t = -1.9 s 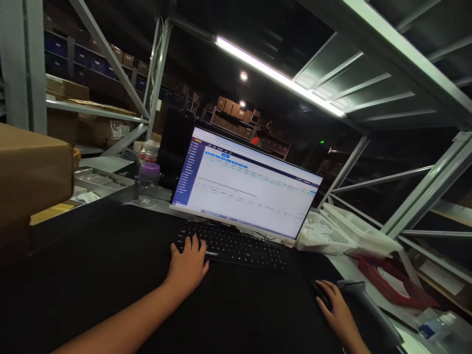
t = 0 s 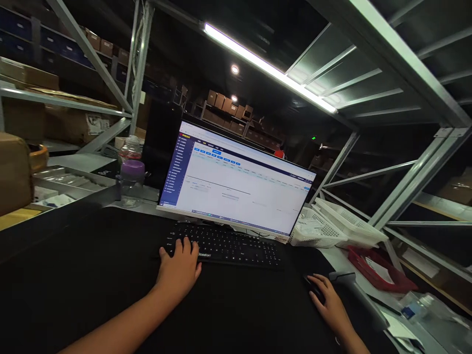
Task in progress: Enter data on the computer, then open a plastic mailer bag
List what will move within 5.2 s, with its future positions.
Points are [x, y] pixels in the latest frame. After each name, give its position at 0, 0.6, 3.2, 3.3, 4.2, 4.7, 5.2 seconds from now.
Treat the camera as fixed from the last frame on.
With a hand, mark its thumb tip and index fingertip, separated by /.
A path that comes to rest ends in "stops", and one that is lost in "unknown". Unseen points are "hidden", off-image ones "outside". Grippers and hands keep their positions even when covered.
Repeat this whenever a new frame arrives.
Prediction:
right hand: [311, 291]/[307, 278] [312, 292]/[308, 275] [318, 288]/[314, 272] [318, 288]/[314, 272] [318, 288]/[315, 272] [314, 292]/[309, 276] [313, 290]/[309, 277]

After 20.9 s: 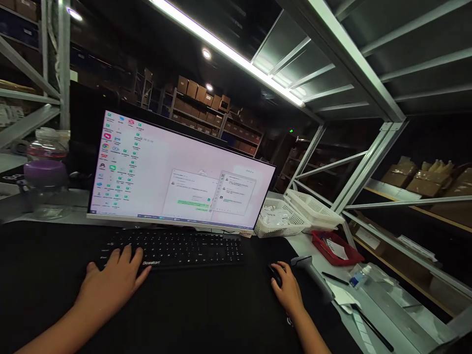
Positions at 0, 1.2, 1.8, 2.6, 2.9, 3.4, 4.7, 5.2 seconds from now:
black computer mouse: [276, 274] [276, 277] [276, 277] [276, 277] [276, 277] [276, 277] [269, 264] [275, 277]
left hand: [143, 264]/[139, 250] [116, 257]/[125, 238] [135, 258]/[139, 251] [140, 258]/[139, 250] [142, 258]/[139, 250] [142, 259]/[141, 252] [142, 258]/[143, 253] [140, 260]/[143, 256]
right hand: [275, 279]/[271, 266] [161, 256]/[165, 243] [178, 250]/[174, 237] [189, 249]/[181, 238] [186, 249]/[179, 239] [178, 252]/[175, 245] [264, 264]/[263, 256] [272, 280]/[271, 266]

